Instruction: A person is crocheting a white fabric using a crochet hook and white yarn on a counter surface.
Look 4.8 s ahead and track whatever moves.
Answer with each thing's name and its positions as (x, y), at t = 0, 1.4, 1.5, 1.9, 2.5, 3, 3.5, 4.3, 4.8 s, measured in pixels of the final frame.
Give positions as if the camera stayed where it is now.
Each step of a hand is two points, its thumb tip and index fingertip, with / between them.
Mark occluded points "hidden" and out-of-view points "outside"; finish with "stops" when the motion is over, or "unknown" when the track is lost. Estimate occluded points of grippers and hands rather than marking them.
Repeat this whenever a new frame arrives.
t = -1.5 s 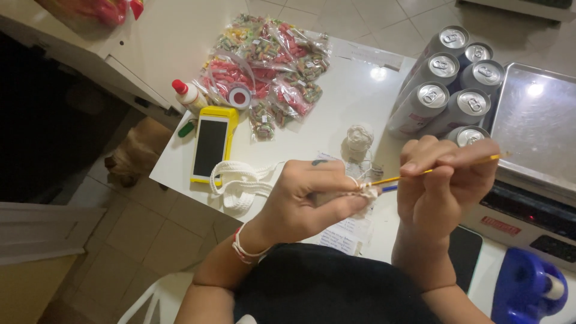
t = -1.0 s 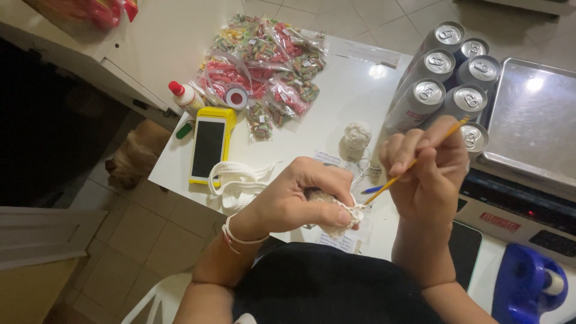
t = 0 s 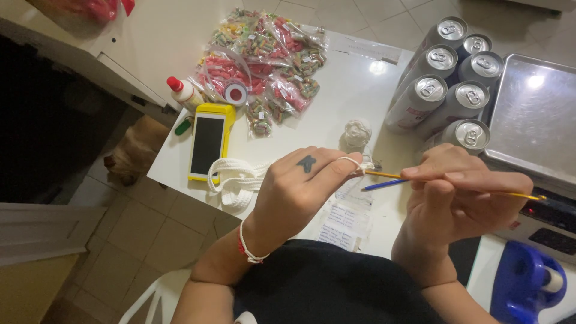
yellow crochet hook: (450, 184) (428, 161) (433, 160) (426, 153) (384, 181) (410, 165) (415, 163) (382, 146) (383, 157)
white crocheted fabric strip: (364, 168) (348, 169) (352, 167) (358, 175) (358, 155) (354, 167) (339, 213) (338, 175) (359, 158)
left hand: (356, 167)/(357, 166) (355, 174)/(347, 166) (354, 174)/(349, 168) (357, 180)/(357, 168) (350, 150)/(340, 152) (354, 178)/(344, 185) (347, 213)/(346, 212) (348, 177)/(352, 173) (363, 164)/(352, 157)
right hand: (441, 177)/(466, 177) (434, 160)/(444, 157) (438, 157)/(451, 156) (441, 142)/(445, 148) (399, 203)/(418, 197) (417, 167)/(430, 160) (426, 160)/(426, 156) (390, 137)/(392, 134) (363, 161)/(377, 152)

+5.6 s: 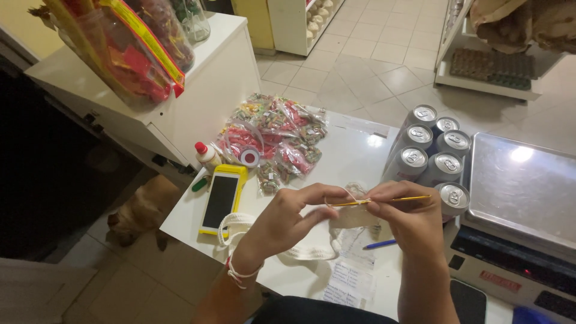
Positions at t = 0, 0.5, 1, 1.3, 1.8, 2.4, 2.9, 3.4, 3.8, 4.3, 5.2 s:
yellow crochet hook: (380, 201) (377, 200) (376, 197) (381, 198) (386, 198) (388, 201) (385, 208) (387, 204) (384, 205) (386, 209) (388, 211)
white crocheted fabric strip: (353, 216) (352, 218) (359, 218) (358, 210) (364, 210) (363, 213) (361, 217) stops
left hand: (337, 209)/(347, 193) (327, 189)/(345, 189) (366, 238)/(353, 239) (358, 219)/(362, 216) (359, 216)/(361, 213) (361, 219)/(355, 229) (361, 223)/(368, 226) (359, 213)/(368, 207) (361, 224)/(368, 206) (362, 221)/(369, 210) (362, 220)/(370, 205)
right hand: (365, 206)/(373, 198) (365, 206)/(370, 199) (366, 203)/(371, 194) (371, 203)/(375, 193) (373, 200)/(382, 194) (370, 202)/(380, 197) (368, 209)/(378, 204) (371, 206)/(381, 200) (368, 208)/(379, 200) (369, 211)/(380, 204) (370, 213)/(382, 207)

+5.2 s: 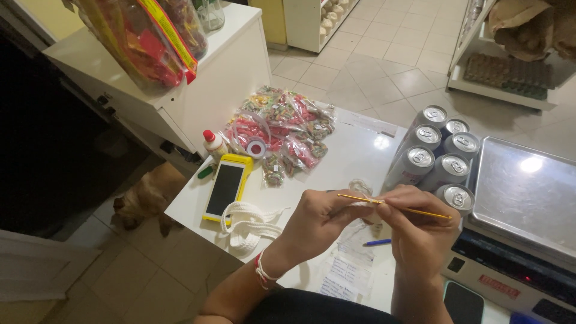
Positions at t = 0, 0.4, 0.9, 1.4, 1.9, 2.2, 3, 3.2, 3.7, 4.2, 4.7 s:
yellow crochet hook: (395, 206) (393, 204) (423, 192) (439, 210) (428, 234) (392, 232) (427, 202) (425, 200) (421, 212) (392, 214) (415, 202)
white crocheted fabric strip: (364, 208) (365, 202) (370, 201) (373, 199) (373, 197) (368, 192) (369, 199) (370, 205) (374, 201) (377, 204) (362, 244)
left hand: (368, 214)/(378, 199) (367, 210)/(374, 194) (368, 198)/(372, 188) (369, 195)/(367, 190) (366, 198)/(369, 183) (360, 199)/(363, 182) (370, 208)/(363, 205) (369, 211)/(365, 210) (369, 202)/(363, 201) (369, 215)/(375, 192) (364, 242)/(361, 245)
right hand: (377, 207)/(389, 202) (381, 206)/(391, 199) (418, 191)/(437, 188) (421, 206)/(456, 207) (407, 222)/(447, 241) (389, 231)/(413, 258) (418, 202)/(433, 201) (419, 198)/(436, 199) (411, 208)/(429, 208) (391, 216)/(406, 219) (414, 204)/(422, 200)

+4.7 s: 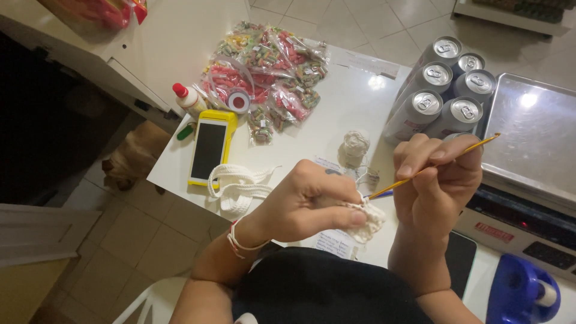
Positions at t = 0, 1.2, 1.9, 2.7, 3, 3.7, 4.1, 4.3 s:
yellow crochet hook: (428, 167) (449, 170) (456, 201) (409, 163) (435, 164) (399, 184) (390, 176) (414, 166)
white crocheted fabric strip: (362, 221) (372, 174) (375, 169) (378, 156) (367, 177) (369, 154) (376, 163) (367, 196)
left hand: (365, 219)/(361, 220) (365, 178)/(365, 169) (365, 164)/(361, 162) (365, 179)/(371, 160) (358, 178)/(354, 179) (356, 154)/(354, 146) (360, 178)/(368, 148) (361, 194)/(338, 204)
right hand: (428, 171)/(437, 164) (432, 165)/(452, 165) (428, 184)/(458, 195) (414, 167)/(422, 161) (430, 162)/(445, 161) (404, 191)/(427, 204) (396, 177)/(410, 181) (416, 166)/(427, 162)

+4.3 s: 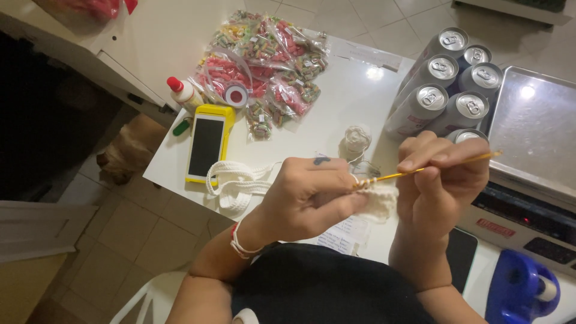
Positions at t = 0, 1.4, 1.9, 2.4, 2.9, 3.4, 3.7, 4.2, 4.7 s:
yellow crochet hook: (425, 169) (397, 161) (396, 160) (452, 169) (466, 191) (403, 198) (422, 181) (440, 167) (422, 195)
white crocheted fabric strip: (375, 202) (370, 182) (354, 174) (378, 170) (381, 167) (388, 163) (396, 167) (380, 187) (385, 161)
left hand: (369, 200)/(344, 208) (360, 180)/(361, 182) (357, 183)/(357, 175) (359, 165)/(364, 161) (353, 159)/(366, 155) (372, 161)/(361, 169) (382, 186)/(389, 163) (364, 185)/(372, 181) (370, 157)/(360, 161)
right hand: (427, 170)/(439, 165) (397, 162)/(400, 157) (376, 163)/(388, 158) (429, 160)/(461, 161) (433, 180)/(479, 186) (394, 190)/(421, 213) (418, 183)/(433, 179) (444, 163)/(467, 156) (416, 193)/(456, 217)

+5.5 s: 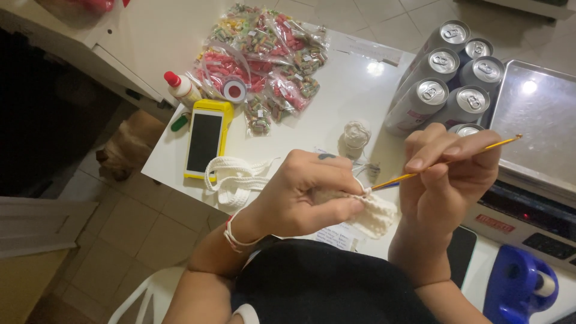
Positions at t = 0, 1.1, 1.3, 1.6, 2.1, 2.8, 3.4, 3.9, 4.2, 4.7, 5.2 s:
yellow crochet hook: (441, 165) (393, 155) (397, 160) (403, 165) (419, 157) (468, 184) (473, 204) (440, 217) (404, 185) (465, 176) (433, 161)
white crocheted fabric strip: (371, 214) (372, 178) (370, 178) (370, 178) (376, 171) (382, 162) (388, 161) (393, 161) (401, 163) (395, 168) (393, 184)
left hand: (361, 204)/(362, 203) (361, 182)/(364, 170) (362, 178)/(361, 165) (364, 179)/(365, 163) (361, 179)/(363, 158) (349, 158)/(364, 154) (356, 160)/(368, 155) (369, 158)/(364, 158) (377, 175)/(372, 168) (373, 190)/(384, 164) (369, 189)/(378, 178)
right hand: (435, 166)/(450, 161) (396, 154)/(403, 153) (397, 163)/(404, 158) (382, 172)/(400, 163) (413, 155)/(426, 152) (466, 180)/(496, 181) (452, 204)/(490, 207) (429, 209)/(463, 221) (396, 186)/(413, 196) (461, 178)/(475, 173) (444, 156)/(447, 156)

